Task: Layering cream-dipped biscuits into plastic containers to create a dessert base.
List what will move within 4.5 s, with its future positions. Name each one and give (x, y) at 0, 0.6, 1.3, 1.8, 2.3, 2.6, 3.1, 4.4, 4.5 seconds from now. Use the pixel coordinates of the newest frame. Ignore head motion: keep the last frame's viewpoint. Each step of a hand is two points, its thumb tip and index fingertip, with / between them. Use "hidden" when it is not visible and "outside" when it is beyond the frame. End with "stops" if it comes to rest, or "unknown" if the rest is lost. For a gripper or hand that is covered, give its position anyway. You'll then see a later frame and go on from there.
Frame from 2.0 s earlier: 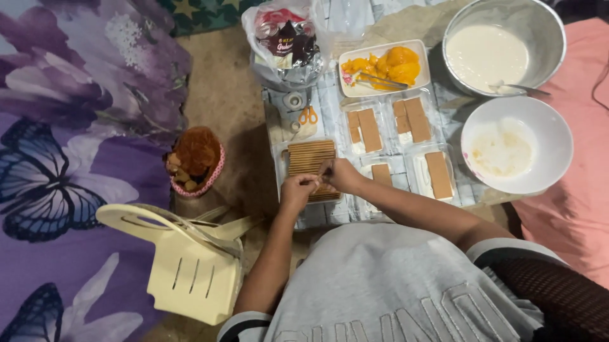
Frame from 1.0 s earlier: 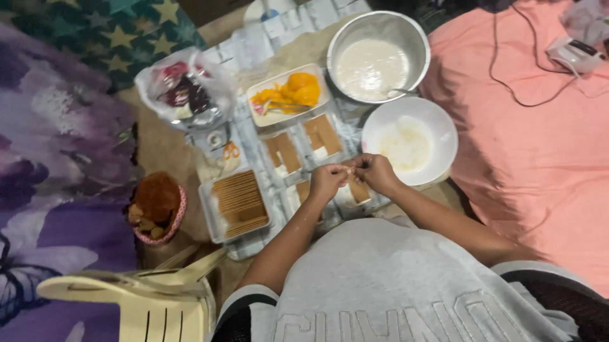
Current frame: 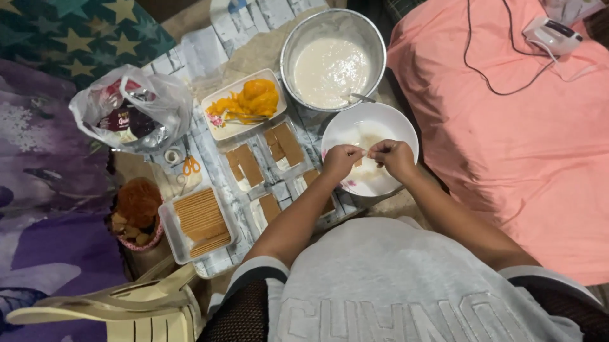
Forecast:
small graham cracker piece: (369, 155) (360, 157) (268, 171) (248, 183) stops
small graham cracker piece: (358, 161) (267, 176) (185, 238) (168, 264) (192, 242) (217, 224) (358, 155) (289, 163) (286, 164)
left hand: (364, 151)/(363, 151) (271, 176)/(269, 173) (183, 233)/(185, 233) (165, 260)/(166, 260) (189, 238)/(190, 236) (214, 225)/(216, 223) (210, 238)/(204, 232) stops
right hand: (370, 155)/(371, 151) (363, 158)/(367, 154) (267, 167)/(269, 162) (244, 181)/(246, 179) (207, 215)/(204, 212) (211, 227)/(212, 223) (354, 151)/(358, 151) (285, 161)/(288, 158) (287, 159)/(294, 159)

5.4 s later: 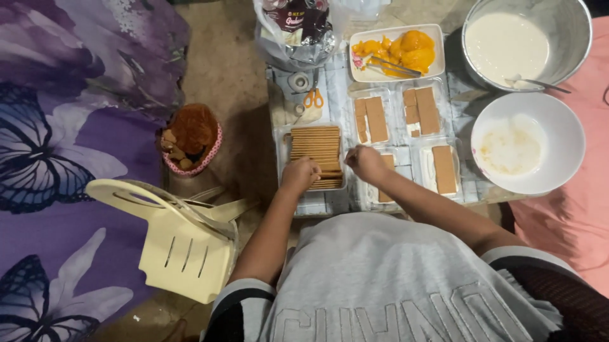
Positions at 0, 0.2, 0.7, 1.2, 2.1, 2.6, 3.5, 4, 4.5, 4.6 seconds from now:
brown graham cracker: (328, 174) (323, 175) (316, 166) (314, 161) (304, 163) (320, 162) (345, 168) (310, 165) (301, 174) (303, 171)
broken graham cracker piece: hidden hidden hidden hidden (368, 152) (509, 153) (514, 143) (388, 159) (370, 162) (369, 163)
left hand: (318, 178)/(316, 173) (311, 179)/(311, 174) (317, 181)/(302, 154) (319, 164)/(308, 155) (307, 160)/(299, 151) (320, 160)/(313, 154) (345, 166)/(338, 159) (309, 162)/(303, 156) (303, 170)/(296, 163) (307, 170)/(297, 158)
right hand: (347, 161)/(346, 161) (343, 161)/(350, 162) (327, 158)/(326, 150) (325, 164)/(324, 158) (370, 151)/(371, 150) (507, 149)/(508, 152) (519, 141)/(519, 140) (382, 157)/(387, 157) (373, 162)/(377, 160) (372, 164)/(377, 160)

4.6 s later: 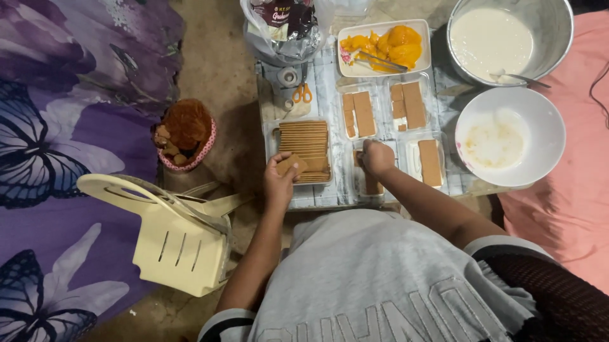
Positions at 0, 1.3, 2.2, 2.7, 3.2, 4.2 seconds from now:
brown graham cracker: (291, 165) (289, 158) (292, 153) (305, 155) (313, 150) (475, 132)
broken graham cracker piece: hidden (436, 128) (446, 143) (413, 147) stops
left hand: (296, 164)/(286, 152) (295, 158)/(285, 152) (301, 154)/(292, 149) (314, 159)/(303, 150) (320, 155)/(310, 145) (324, 150)/(315, 136)
right hand: (362, 158)/(366, 154) (437, 124)/(439, 122) (456, 138)/(460, 138) (422, 144)/(424, 143) (423, 144)/(424, 141) (470, 128)/(477, 127)

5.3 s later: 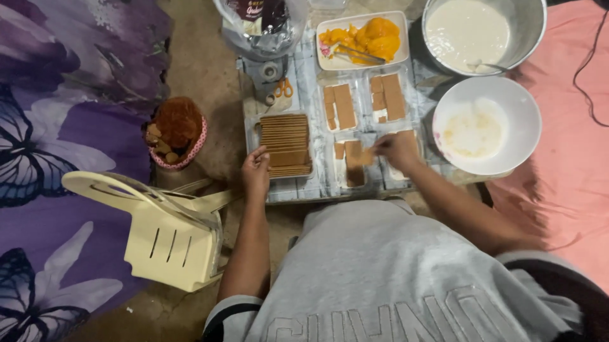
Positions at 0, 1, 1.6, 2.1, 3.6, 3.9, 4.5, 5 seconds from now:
brown graham cracker: (366, 157) (338, 165) (340, 164) (338, 163) hidden hidden (338, 165) (338, 165)
brown graham cracker: (287, 158) (287, 158) (287, 158) (287, 158) (292, 160) (292, 154) (290, 155) (403, 132)
left hand: (267, 155)/(263, 146) (268, 164)/(268, 154) (344, 187)/(344, 176) (347, 188)/(347, 171) (279, 164)/(278, 157) (284, 158)/(283, 151) (287, 158)/(283, 153) (283, 165)/(278, 161)
right hand: (372, 150)/(372, 146) (345, 173)/(344, 164) (346, 175)/(348, 167) (347, 170)/(345, 165) (305, 161)/(304, 146) (299, 159)/(298, 149) (295, 159)/(300, 151) (395, 130)/(405, 122)

